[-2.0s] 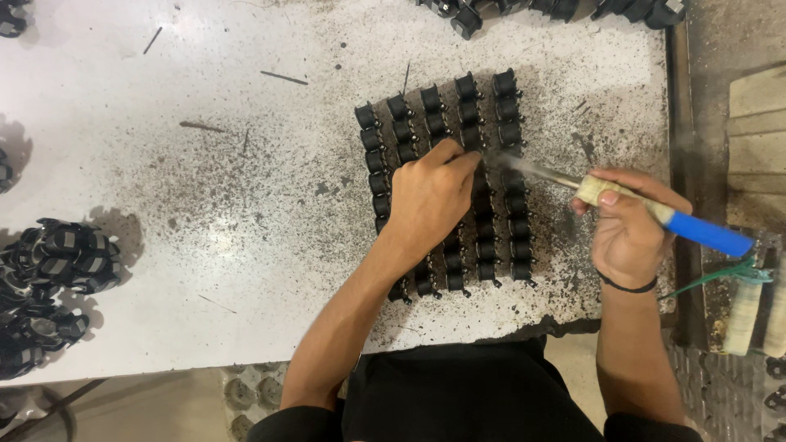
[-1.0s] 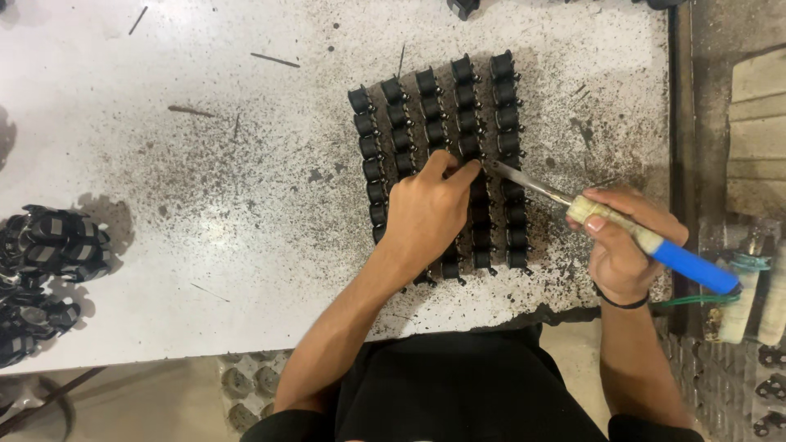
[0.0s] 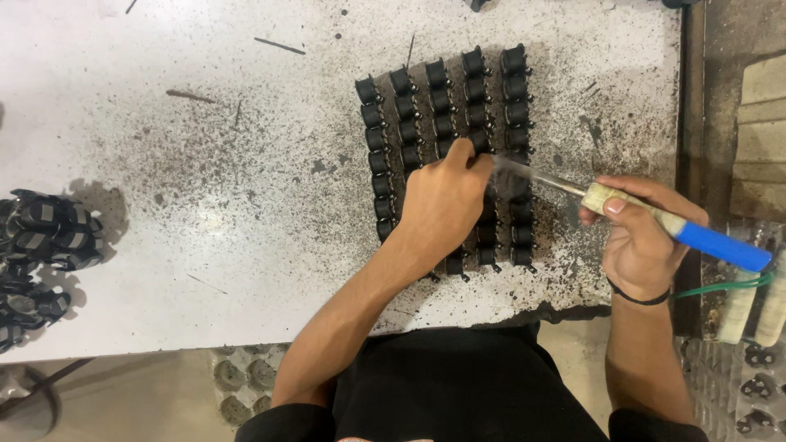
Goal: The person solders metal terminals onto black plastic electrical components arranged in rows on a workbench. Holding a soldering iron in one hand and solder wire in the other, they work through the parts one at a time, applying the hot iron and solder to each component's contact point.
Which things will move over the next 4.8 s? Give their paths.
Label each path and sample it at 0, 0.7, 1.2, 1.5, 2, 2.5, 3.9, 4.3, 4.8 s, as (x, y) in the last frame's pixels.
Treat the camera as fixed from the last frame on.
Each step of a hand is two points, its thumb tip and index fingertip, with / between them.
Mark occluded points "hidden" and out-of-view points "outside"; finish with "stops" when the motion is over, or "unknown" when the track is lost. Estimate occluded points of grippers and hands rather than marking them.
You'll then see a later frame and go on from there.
soldering iron with blue and cream handle: (631, 210) (624, 227) (628, 230) (648, 229) (623, 256) (633, 249) (626, 288) (633, 270) (631, 281)
left hand: (473, 179)/(482, 164) (472, 176)/(482, 163) (474, 174)/(482, 159) (477, 172)/(482, 156) (473, 203)/(488, 184) (486, 203)/(487, 194) (474, 225)/(490, 206) (478, 231)/(487, 210) (477, 229)/(488, 213)
right hand: (618, 203)/(604, 189) (612, 223)/(604, 214) (606, 223)/(605, 202) (633, 224)/(630, 203) (615, 250)/(606, 230) (627, 241)/(616, 227) (618, 288)/(615, 262) (627, 263)/(615, 248) (630, 276)/(618, 255)

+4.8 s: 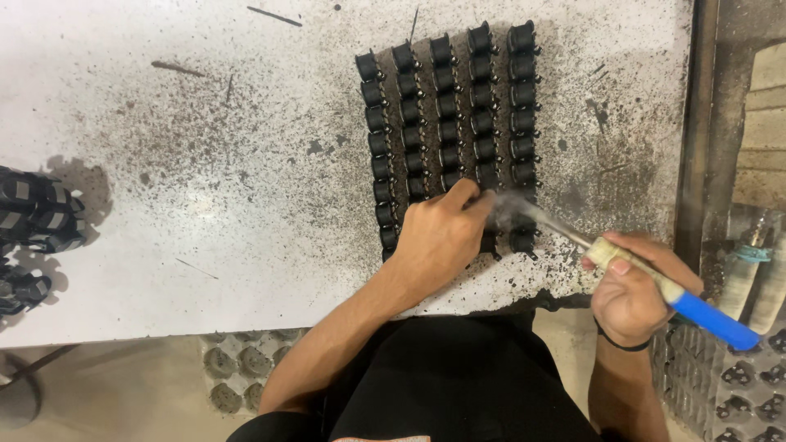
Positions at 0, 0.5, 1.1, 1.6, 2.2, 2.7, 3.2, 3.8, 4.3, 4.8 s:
soldering iron with blue and cream handle: (630, 269) (635, 266) (633, 298) (624, 289) (627, 297) (627, 299) (631, 326) (629, 327) (625, 326) (620, 341)
left hand: (476, 215)/(488, 198) (474, 211)/(488, 196) (468, 240)/(487, 217) (479, 247)/(490, 229) (479, 238)/(486, 220) (477, 233)/(488, 219) (466, 267)/(480, 242) (468, 274)/(483, 250) stops
right hand: (629, 264)/(618, 243) (629, 259)/(621, 243) (631, 294)/(620, 271) (627, 283)/(611, 267) (631, 292)/(615, 272) (621, 294)/(607, 271) (627, 322)/(626, 298) (625, 323)/(610, 297) (620, 323)/(606, 296) (613, 334)/(609, 306)

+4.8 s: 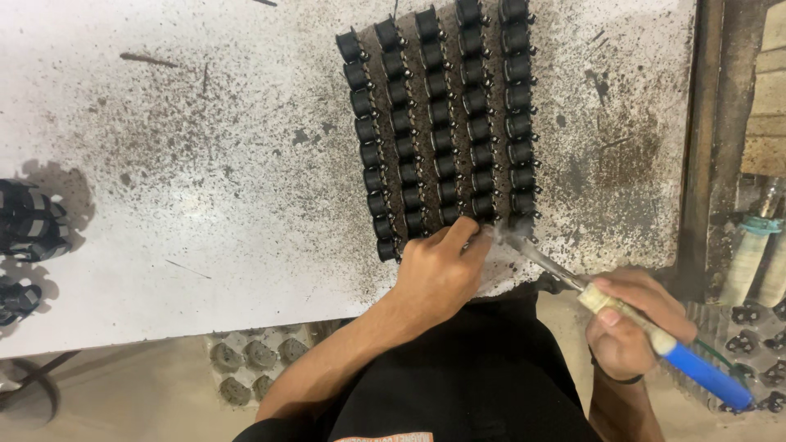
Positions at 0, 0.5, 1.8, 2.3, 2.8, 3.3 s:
soldering iron with blue and cream handle: (626, 320) (630, 318) (660, 306) (657, 321) (661, 319) (663, 317)
left hand: (471, 256)/(485, 232) (471, 253)/(483, 230) (499, 257)/(519, 230) (503, 255)/(523, 228) (498, 252)/(515, 230) (503, 253)/(523, 228)
right hand: (619, 313)/(614, 285) (618, 310)/(615, 287) (643, 288)/(628, 282) (633, 296)/(637, 284) (643, 293)/(635, 283) (642, 294)/(633, 282)

